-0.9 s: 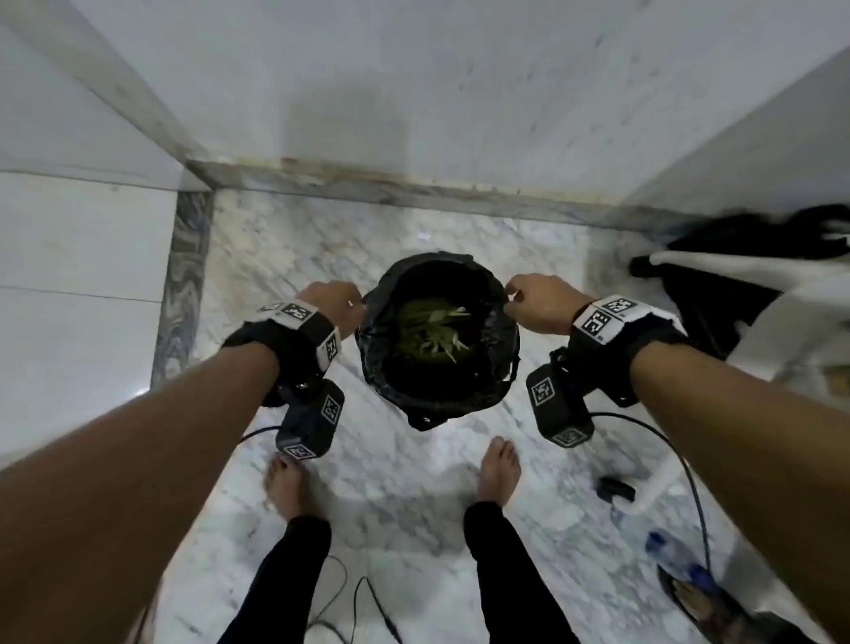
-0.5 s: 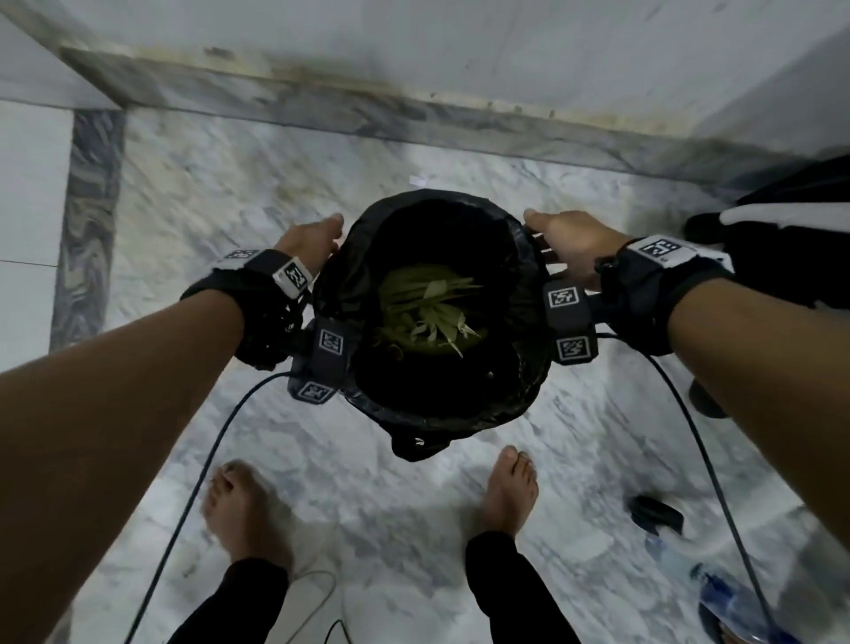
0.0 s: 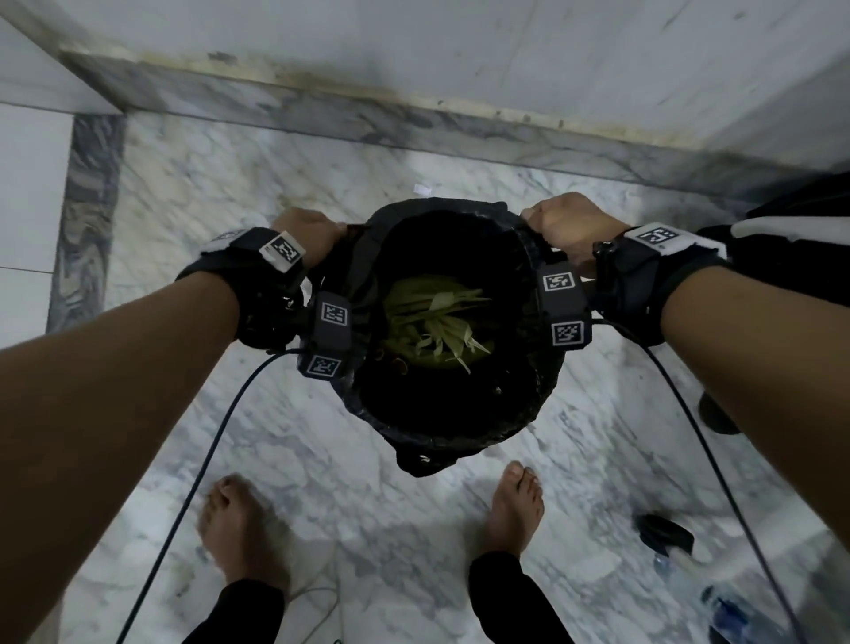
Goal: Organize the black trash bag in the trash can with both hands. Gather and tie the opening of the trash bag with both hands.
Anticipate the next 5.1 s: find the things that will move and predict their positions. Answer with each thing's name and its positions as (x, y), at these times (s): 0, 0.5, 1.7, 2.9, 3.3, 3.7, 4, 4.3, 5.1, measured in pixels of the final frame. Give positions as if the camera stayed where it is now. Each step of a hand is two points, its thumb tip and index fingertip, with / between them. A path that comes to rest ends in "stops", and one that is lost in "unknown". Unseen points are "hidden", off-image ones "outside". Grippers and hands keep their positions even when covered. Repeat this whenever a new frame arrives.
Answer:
black trash bag: (438, 329) (439, 304) (448, 347) (487, 368) (466, 385) (481, 408) (457, 367) (456, 338) (478, 381)
left hand: (346, 224)/(345, 236) (350, 160)/(343, 168) (371, 425)/(364, 437) (332, 332)/(380, 298) (442, 350)/(449, 316) (462, 347)/(453, 327) (380, 297)/(376, 288) (301, 268)/(340, 276) (327, 274)/(343, 299)
right hand: (521, 215)/(523, 226) (492, 186)/(499, 172) (537, 428)/(538, 441) (590, 309)/(557, 271) (462, 379)/(488, 336) (472, 307)/(493, 276) (521, 315)/(510, 295) (564, 306)/(527, 311) (640, 380)/(613, 369)

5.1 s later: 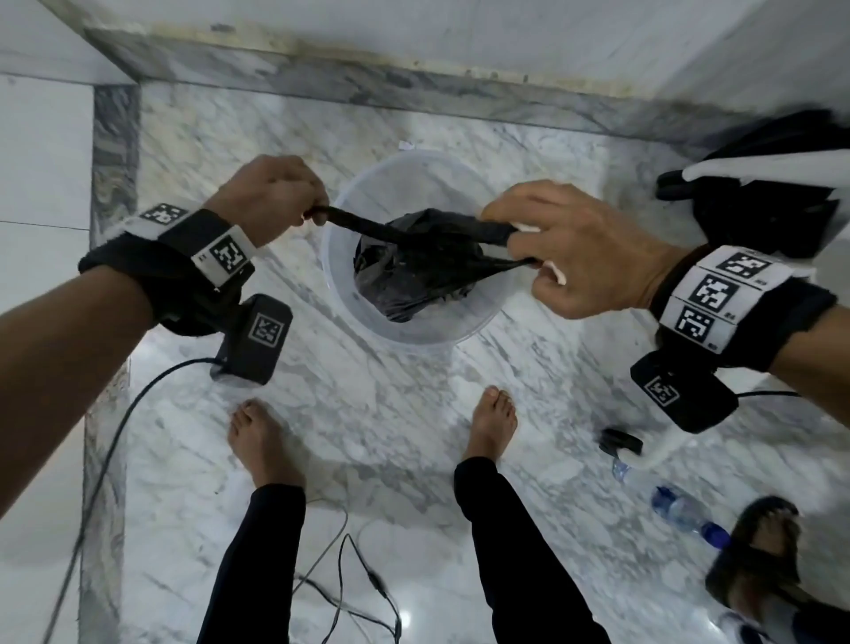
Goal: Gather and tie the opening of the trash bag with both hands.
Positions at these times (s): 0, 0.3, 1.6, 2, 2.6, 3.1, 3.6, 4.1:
black trash bag: (418, 263) (400, 273) (411, 279) (415, 278) (416, 266) stops
left hand: (316, 198)/(328, 218) (327, 179)/(332, 185) (417, 201)/(424, 184) (416, 206)/(430, 190) (354, 206)/(348, 206) (347, 242)/(344, 239) (337, 257)/(339, 246) (337, 255)/(338, 247)
right hand: (543, 270)/(528, 267) (439, 295)/(482, 301) (402, 237)/(427, 185) (405, 230)/(404, 197) (477, 222)/(480, 226) (515, 260)/(505, 255) (502, 256)/(508, 266) (510, 260)/(507, 263)

